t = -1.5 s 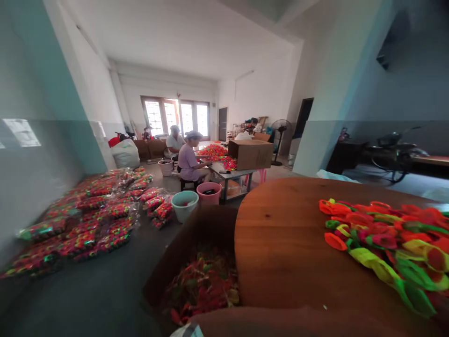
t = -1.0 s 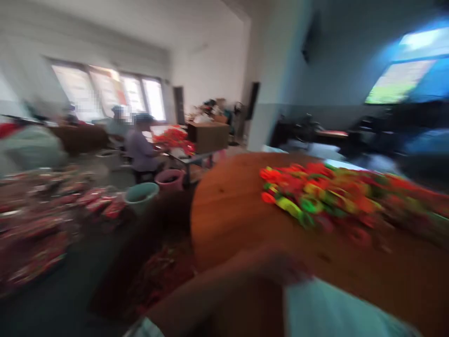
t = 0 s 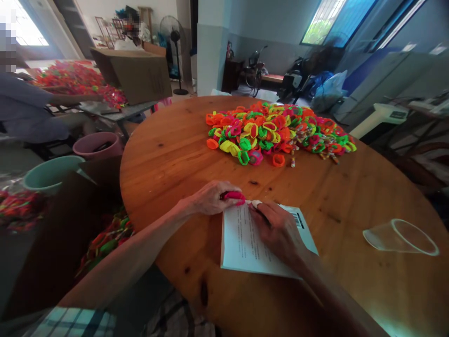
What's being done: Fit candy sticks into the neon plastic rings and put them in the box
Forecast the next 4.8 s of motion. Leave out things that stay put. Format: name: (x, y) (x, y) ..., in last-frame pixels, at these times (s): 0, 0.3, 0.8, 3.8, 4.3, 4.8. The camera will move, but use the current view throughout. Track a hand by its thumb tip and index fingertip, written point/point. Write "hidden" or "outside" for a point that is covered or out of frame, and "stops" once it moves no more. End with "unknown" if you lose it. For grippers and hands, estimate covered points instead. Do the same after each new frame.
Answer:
orange plastic ring: (279, 160) (279, 160) (279, 160) (240, 200) (235, 196) (239, 198)
candy stick: (293, 160) (293, 160) (293, 160) hidden (303, 148) (287, 164)

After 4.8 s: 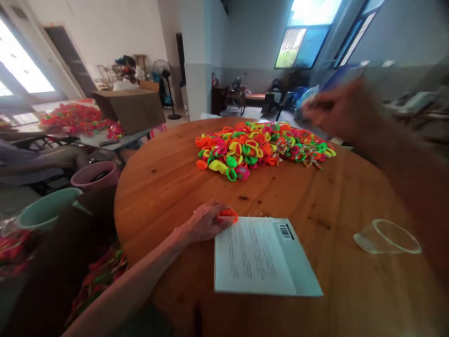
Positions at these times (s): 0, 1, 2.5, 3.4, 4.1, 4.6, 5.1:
orange plastic ring: (229, 216) (228, 216) (72, 252) hidden hidden hidden hidden
green plastic ring: (232, 174) (232, 174) (231, 176) (225, 212) (227, 217) (228, 213) (228, 212)
candy stick: (263, 181) (237, 219) (94, 230) hidden hidden hidden hidden
candy stick: hidden hidden hidden hidden hidden (279, 162) (274, 172)
left hand: (231, 221)/(232, 214) (234, 223)/(233, 215) (85, 238)/(77, 229) (228, 217)/(230, 214) (228, 221)/(232, 206) (228, 220)/(233, 211) (229, 219)/(233, 211)

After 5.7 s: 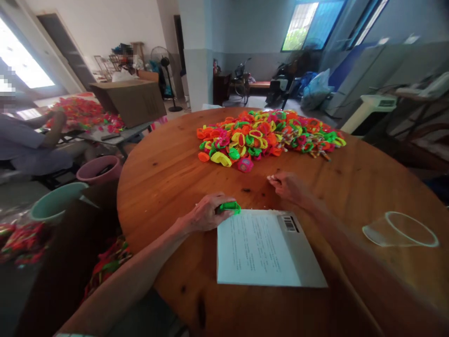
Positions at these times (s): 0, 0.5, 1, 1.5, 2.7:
candy stick: (272, 179) (245, 210) (243, 213) (243, 214) (239, 214)
right hand: (269, 181)/(272, 188) (251, 219)/(251, 220) (245, 218)/(245, 220) (250, 224)/(247, 224) (246, 219)/(241, 223)

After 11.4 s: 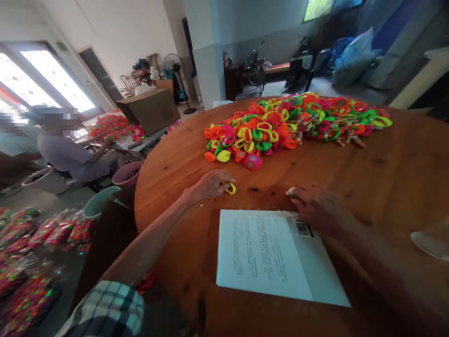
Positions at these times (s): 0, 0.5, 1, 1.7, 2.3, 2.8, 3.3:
yellow plastic ring: (231, 188) (231, 197) (232, 208) (228, 206) (234, 205) (240, 203) (239, 203)
right hand: (294, 196)/(289, 198) (268, 208)/(268, 215) (256, 218)/(254, 220) (260, 225)/(256, 228) (259, 232)/(254, 231) (260, 230)/(250, 224) (264, 233)/(253, 227)

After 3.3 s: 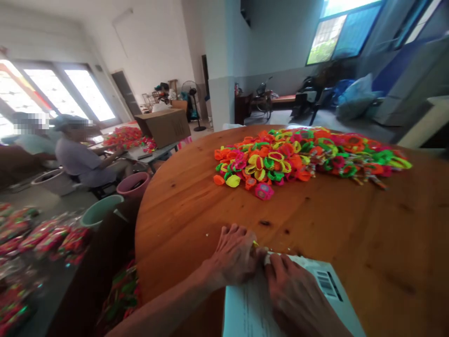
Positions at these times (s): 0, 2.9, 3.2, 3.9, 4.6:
pink plastic ring with round face: (264, 192) (264, 192) (260, 191) (251, 197) hidden
left hand: (264, 249)/(252, 249) (120, 255)/(116, 252) (187, 226)/(187, 218) (185, 182)/(185, 187) (183, 182)/(200, 186)
right hand: (279, 282)/(266, 271) (275, 199)/(279, 190) (264, 187)/(265, 187) (272, 197)/(271, 197) unknown

